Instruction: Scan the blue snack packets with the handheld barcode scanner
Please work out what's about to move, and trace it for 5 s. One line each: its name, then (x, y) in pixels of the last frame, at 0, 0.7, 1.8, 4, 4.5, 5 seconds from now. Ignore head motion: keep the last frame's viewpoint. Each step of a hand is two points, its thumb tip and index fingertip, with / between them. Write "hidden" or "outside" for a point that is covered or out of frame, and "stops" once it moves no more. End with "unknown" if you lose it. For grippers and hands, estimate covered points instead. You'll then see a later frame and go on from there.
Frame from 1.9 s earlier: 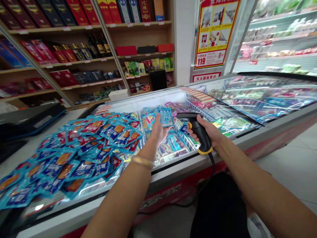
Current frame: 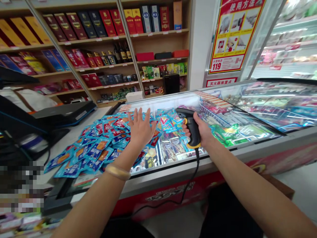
black and yellow barcode scanner: (192, 127) (224, 130) (223, 134) (187, 140) stops
blue snack packet: hidden (208, 128) (198, 120) hidden hidden hidden
left hand: (156, 122)/(151, 110) (207, 136)/(206, 130) (189, 120)/(190, 126) unknown
right hand: (193, 111)/(185, 122) (228, 115)/(219, 124) (221, 118)/(213, 126) (187, 125)/(181, 136) (189, 124)/(182, 136) (189, 124)/(182, 136)

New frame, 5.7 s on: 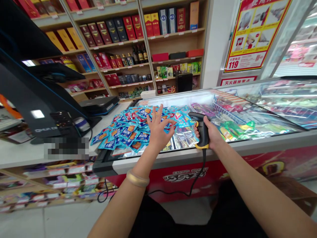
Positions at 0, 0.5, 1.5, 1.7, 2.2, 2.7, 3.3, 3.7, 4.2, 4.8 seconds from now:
black and yellow barcode scanner: (202, 130) (202, 129) (200, 130) (200, 129) (196, 134) (197, 133) (225, 124) (223, 124) (186, 132) (185, 134)
blue snack packet: hidden (147, 114) (162, 116) (169, 123) (171, 126) (172, 125) (205, 120) stops
left hand: (170, 125)/(170, 123) (149, 117)/(144, 110) (159, 118)/(160, 125) (168, 126)/(168, 131) (170, 129)/(170, 135) (170, 129)/(172, 134) (202, 126)/(201, 124) (205, 127)/(201, 116) (157, 131)/(155, 123) (155, 129)/(157, 129)
right hand: (203, 115)/(197, 124) (203, 117)/(196, 125) (200, 117)/(195, 125) (201, 116)/(195, 124) (192, 120)/(188, 129) (193, 119)/(188, 128) (231, 111)/(222, 118) (229, 112)/(221, 118) (187, 118)/(182, 128) (185, 120)/(179, 130)

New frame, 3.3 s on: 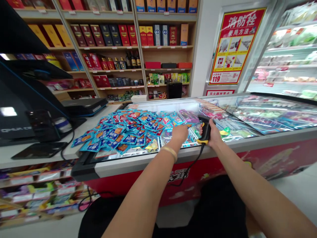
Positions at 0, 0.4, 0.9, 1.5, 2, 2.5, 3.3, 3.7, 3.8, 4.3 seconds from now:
black and yellow barcode scanner: (205, 129) (204, 129) (171, 136) (170, 138) (170, 138) (168, 140) (197, 131) (209, 129) (208, 130) (181, 135)
blue snack packet: hidden hidden hidden (138, 137) (143, 131) (146, 129) (177, 124) (190, 127) stops
left hand: (187, 130)/(186, 129) (189, 132)/(186, 122) (144, 134)/(143, 127) (143, 132)/(145, 132) (137, 131)/(135, 130) (143, 134)/(139, 130) (175, 131)/(181, 123) (198, 136)/(195, 126) (196, 135)/(193, 125) (146, 139)/(144, 129)
right hand: (210, 118)/(202, 124) (208, 119)/(201, 124) (173, 123)/(167, 131) (170, 125)/(165, 133) (168, 125)/(163, 134) (165, 126)/(162, 136) (201, 119)/(194, 126) (215, 118)/(206, 125) (214, 118)/(205, 125) (182, 122)/(176, 130)

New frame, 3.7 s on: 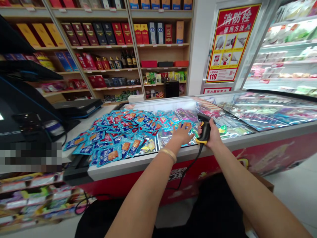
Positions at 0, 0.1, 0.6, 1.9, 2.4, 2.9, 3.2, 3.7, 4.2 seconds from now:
black and yellow barcode scanner: (205, 128) (204, 128) (176, 135) (167, 142) (168, 143) (200, 130) (209, 129) (197, 131) (162, 140)
blue snack packet: hidden hidden (133, 143) (138, 136) (140, 137) (176, 123) (192, 126) (187, 131) (187, 131)
left hand: (194, 135)/(191, 125) (192, 135)/(190, 124) (142, 140)/(139, 130) (137, 131)/(142, 128) (141, 132)/(143, 127) (177, 126)/(180, 119) (190, 130)/(193, 124) (164, 132)/(164, 121) (136, 145)/(126, 137)
right hand: (211, 116)/(202, 124) (209, 117)/(201, 124) (177, 121)/(172, 130) (163, 128)/(158, 138) (163, 128)/(159, 138) (203, 117)/(196, 125) (215, 116)/(205, 124) (202, 117)/(193, 126) (159, 125)/(155, 135)

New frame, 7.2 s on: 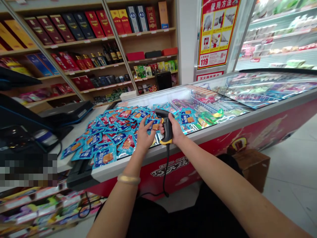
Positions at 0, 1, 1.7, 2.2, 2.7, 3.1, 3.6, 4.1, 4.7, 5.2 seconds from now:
black and yellow barcode scanner: (167, 126) (164, 130) (191, 115) (198, 109) (169, 126) (168, 130) (169, 130) (167, 135) (171, 131) (199, 113)
blue snack packet: (152, 125) (142, 121) (176, 117) (183, 113) (183, 114) (183, 114) (183, 114) (183, 114) (183, 114) hidden
blue snack packet: hidden hidden (142, 138) (142, 138) (144, 138) (143, 138) (137, 130) (137, 130) (140, 127) (183, 112)
left hand: (151, 131)/(154, 122) (145, 125)/(146, 127) (177, 123)/(175, 116) (185, 119)/(182, 109) (147, 142)/(143, 127) (145, 140)/(143, 128) (141, 133)/(136, 122) (141, 132)/(142, 132) (142, 129)/(144, 126) (181, 113)/(180, 108)
right hand: (169, 111)/(161, 120) (163, 114)/(156, 124) (191, 102)/(187, 111) (199, 99)/(195, 105) (164, 116)/(160, 121) (162, 117)/(157, 124) (161, 118)/(160, 125) (157, 127)/(157, 132) (163, 120)/(163, 125) (198, 104)/(195, 107)

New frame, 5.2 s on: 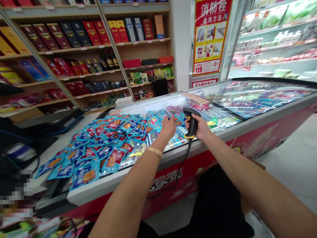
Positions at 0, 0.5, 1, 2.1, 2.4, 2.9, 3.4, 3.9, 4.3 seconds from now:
black and yellow barcode scanner: (192, 123) (187, 124) (155, 145) (155, 146) (155, 146) (155, 149) (153, 152) (175, 136) (196, 126)
blue snack packet: (114, 159) (114, 159) (120, 156) (122, 156) (115, 144) (127, 138) (122, 142) (144, 128) (180, 121)
left hand: (174, 123)/(174, 117) (163, 129)/(160, 118) (127, 154)/(114, 144) (121, 162)/(121, 152) (114, 148)/(114, 140) (126, 140)/(128, 139) (119, 140)/(120, 137) (144, 133)/(144, 126) (180, 126)/(178, 118)
right hand: (191, 114)/(188, 117) (184, 116)/(183, 119) (147, 134)/(147, 140) (146, 136)/(147, 142) (147, 136)/(146, 142) (144, 140)/(145, 145) (139, 145)/(145, 150) (168, 126)/(168, 131) (192, 117)/(192, 120)

